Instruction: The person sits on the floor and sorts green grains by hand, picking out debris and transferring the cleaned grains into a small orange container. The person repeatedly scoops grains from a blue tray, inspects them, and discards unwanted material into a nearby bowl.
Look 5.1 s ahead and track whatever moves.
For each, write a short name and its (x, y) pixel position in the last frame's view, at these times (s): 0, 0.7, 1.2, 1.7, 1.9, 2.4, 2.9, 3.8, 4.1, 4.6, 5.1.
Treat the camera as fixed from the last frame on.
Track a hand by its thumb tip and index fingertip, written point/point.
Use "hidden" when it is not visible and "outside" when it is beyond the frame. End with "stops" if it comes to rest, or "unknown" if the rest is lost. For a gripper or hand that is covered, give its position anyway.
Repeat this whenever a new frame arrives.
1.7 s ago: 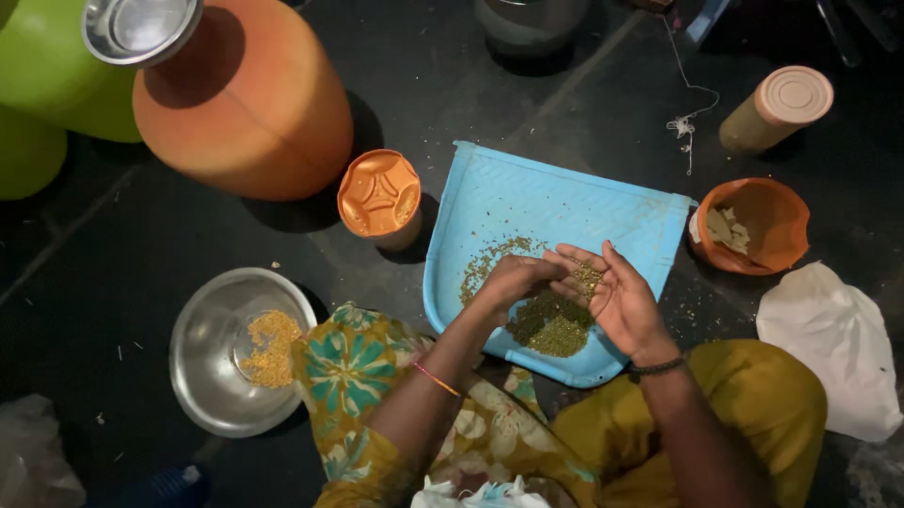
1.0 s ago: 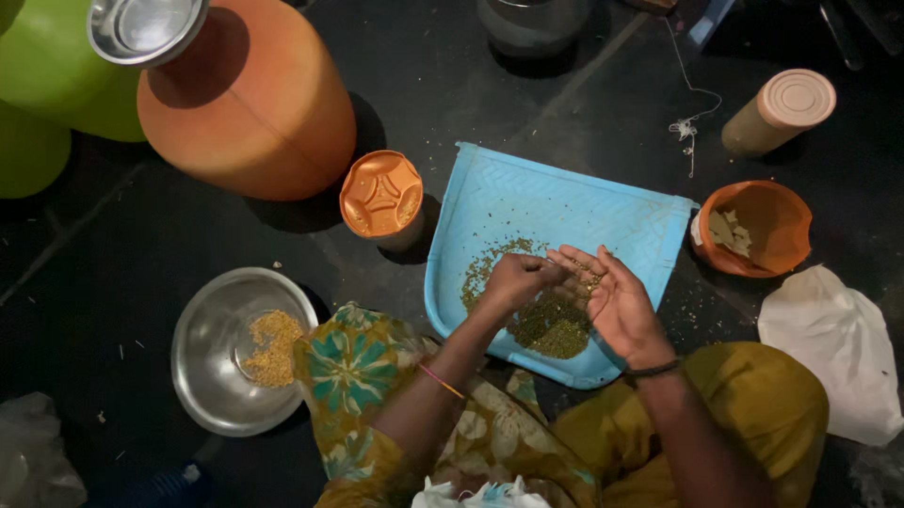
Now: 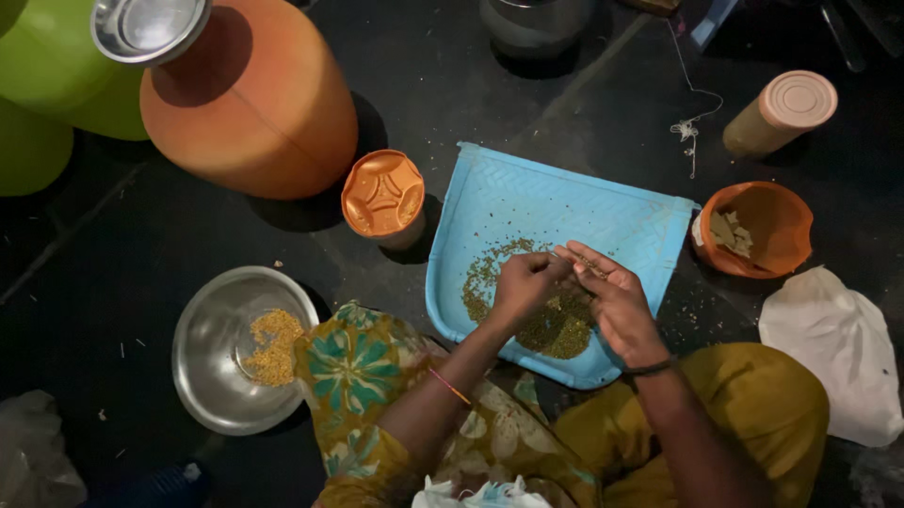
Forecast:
handful of green grains: (583, 279) (586, 275) (587, 279) (612, 275) (613, 274) (607, 261) (614, 263) (594, 271) (589, 286) (585, 289) (599, 281)
left hand: (566, 262)/(570, 272) (566, 260)/(571, 267) (570, 261)/(567, 262) (567, 277)/(569, 266) (556, 384)/(562, 379) (568, 397)/(559, 385) (594, 304)/(589, 300) (569, 265)/(558, 229) (570, 276)/(552, 240) (562, 279)/(550, 250) (555, 274)/(548, 240)
right hand: (579, 267)/(569, 244) (578, 265)/(569, 244) (586, 266)/(575, 243) (611, 260)/(607, 239) (610, 260)/(606, 242) (602, 278)/(594, 232) (641, 237)/(597, 227) (621, 240)/(569, 236) (594, 253)/(555, 258) (590, 260)/(555, 263) (607, 253)/(569, 254)

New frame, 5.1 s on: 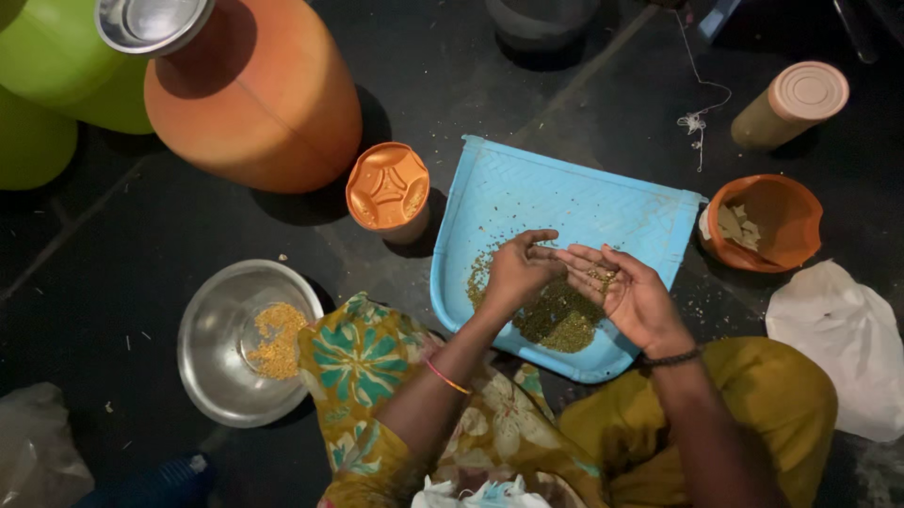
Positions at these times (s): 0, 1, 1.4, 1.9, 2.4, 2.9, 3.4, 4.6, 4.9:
left hand: (559, 269)/(552, 235) (580, 257)/(580, 244) (581, 261)/(575, 247) (582, 269)/(583, 254) (557, 238)/(560, 236) (569, 244)/(569, 245) (570, 255)/(579, 259) (567, 244)/(578, 243) (572, 248)/(583, 248)
right hand: (611, 247)/(573, 249) (624, 241)/(589, 225) (629, 238)/(587, 232) (626, 243)/(585, 244) (592, 259)/(569, 255) (588, 259)/(589, 241) (581, 263)/(580, 247) (654, 262)/(660, 251) (645, 271)/(653, 250)

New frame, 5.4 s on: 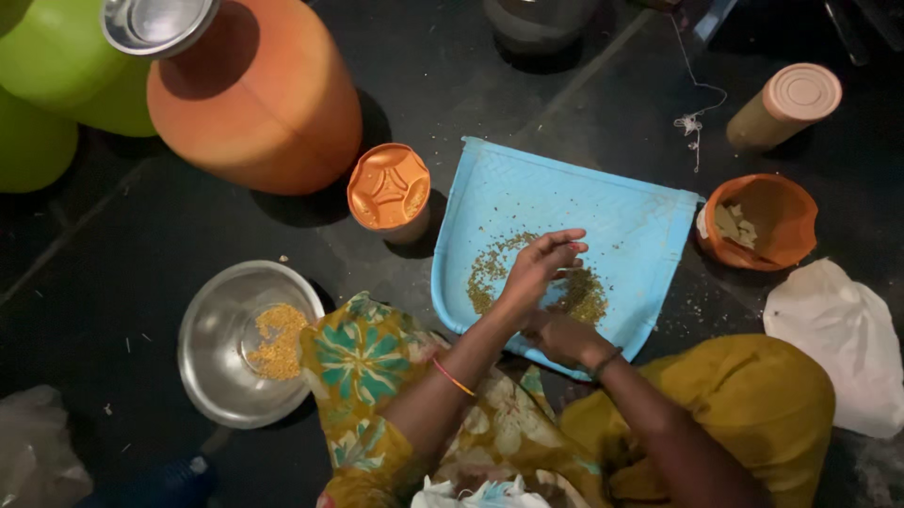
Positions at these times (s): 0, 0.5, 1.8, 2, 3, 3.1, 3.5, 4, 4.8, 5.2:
handful of green grains: hidden (568, 313) (570, 268) (570, 267) (561, 280) (559, 280) (563, 273) (555, 272) (548, 257) (555, 268)
left hand: (567, 250)/(580, 235) (571, 253)/(585, 247) (554, 237)/(597, 242) (545, 229)/(595, 240) (547, 241)/(579, 258) (549, 244)/(580, 262) (545, 238)/(583, 250) (535, 233)/(568, 254) (502, 214)/(574, 208) (521, 224)/(588, 223)
right hand: (530, 340)/(523, 326) (564, 329)/(566, 315) (648, 239)/(635, 236) (638, 240)/(631, 235) (557, 302)/(554, 284) (555, 299)/(555, 280) (588, 272)/(598, 266) (647, 265)/(656, 244) (595, 257)/(598, 224) (576, 272)/(574, 255)

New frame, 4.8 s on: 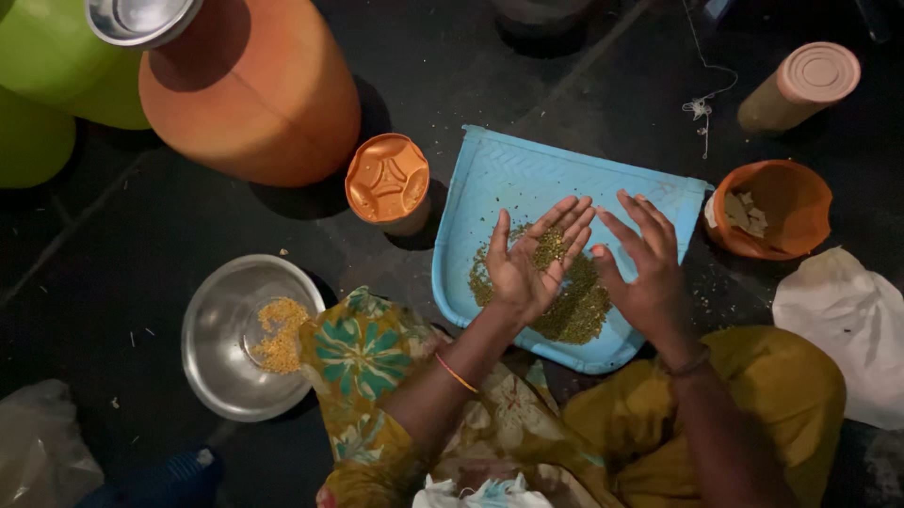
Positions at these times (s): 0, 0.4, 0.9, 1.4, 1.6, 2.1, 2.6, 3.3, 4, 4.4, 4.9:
handful of green grains: (548, 250) (556, 261) (559, 264) (554, 255) (554, 255) (554, 256) stops
left hand: (501, 206)/(575, 200) (520, 217)/(589, 214) (526, 221)/(590, 225) (513, 210)/(588, 209) (513, 211)/(588, 210) (518, 214)/(589, 213) (521, 213)/(589, 213) (531, 216)/(598, 220) (537, 224)/(596, 230) (528, 217)/(591, 219) (530, 218)/(593, 221)
right hand: (596, 250)/(599, 215) (577, 265)/(575, 247) (577, 262)/(586, 248) (651, 238)/(638, 244) (663, 234)/(640, 253) (582, 270)/(573, 268) (605, 244)/(610, 236) (598, 256)/(593, 238) (583, 277)/(584, 262) (685, 248)/(688, 248) (612, 259)/(616, 253)

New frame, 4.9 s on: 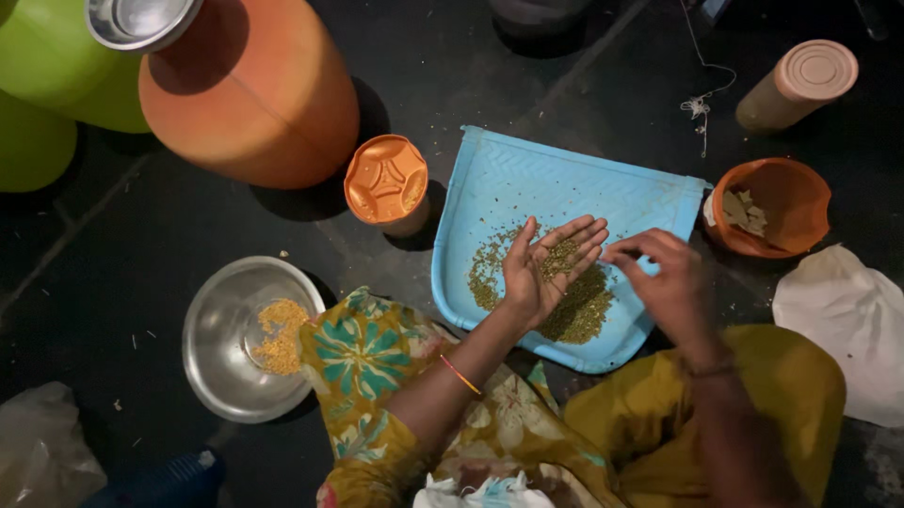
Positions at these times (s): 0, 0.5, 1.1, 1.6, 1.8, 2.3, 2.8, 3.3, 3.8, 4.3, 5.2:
left hand: (528, 217)/(591, 220) (539, 223)/(593, 226) (541, 222)/(595, 225) (542, 224)/(598, 229) (541, 222)/(599, 225) (538, 218)/(597, 223) (547, 229)/(602, 234) stops
right hand: (610, 258)/(614, 251) (575, 284)/(575, 272) (602, 253)/(602, 241) (587, 270)/(588, 260) (612, 250)/(618, 245) (620, 242)/(629, 238) (582, 275)/(580, 265) (600, 263)/(592, 256) (729, 269)/(726, 270) (707, 237)/(702, 235) (705, 229)/(707, 222)

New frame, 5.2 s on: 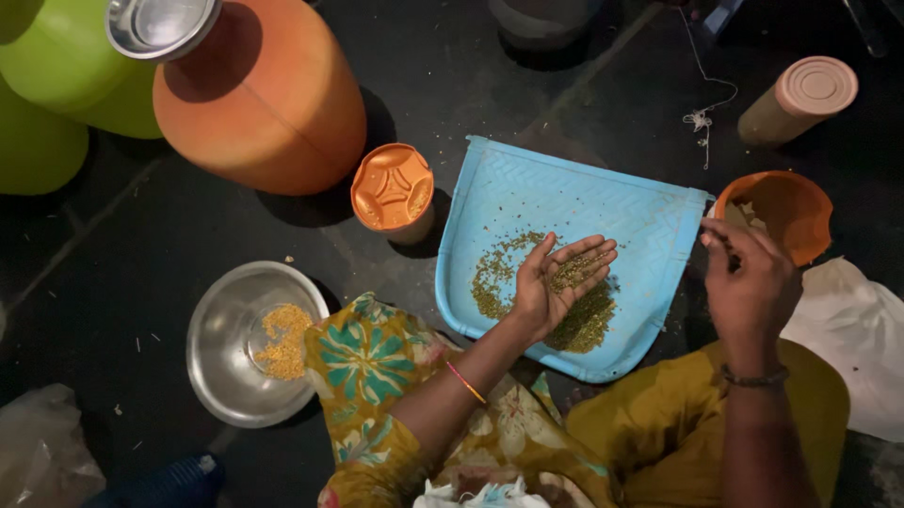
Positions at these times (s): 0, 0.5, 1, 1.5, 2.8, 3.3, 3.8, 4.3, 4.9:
left hand: (548, 232)/(601, 240) (570, 252)/(601, 264) (603, 298)/(597, 286) (590, 266)/(592, 263) (544, 233)/(539, 228) (372, 167)/(360, 165) (385, 171)/(379, 169) (437, 170)/(427, 163) (561, 246)/(560, 231)
right hand: (706, 236)/(708, 229) (682, 236)/(681, 227) (635, 249)/(633, 235) (603, 261)/(602, 243) (596, 266)/(594, 232) (594, 266)/(592, 238) (595, 266)/(592, 241) (588, 280)/(588, 257) (547, 332)/(547, 326)

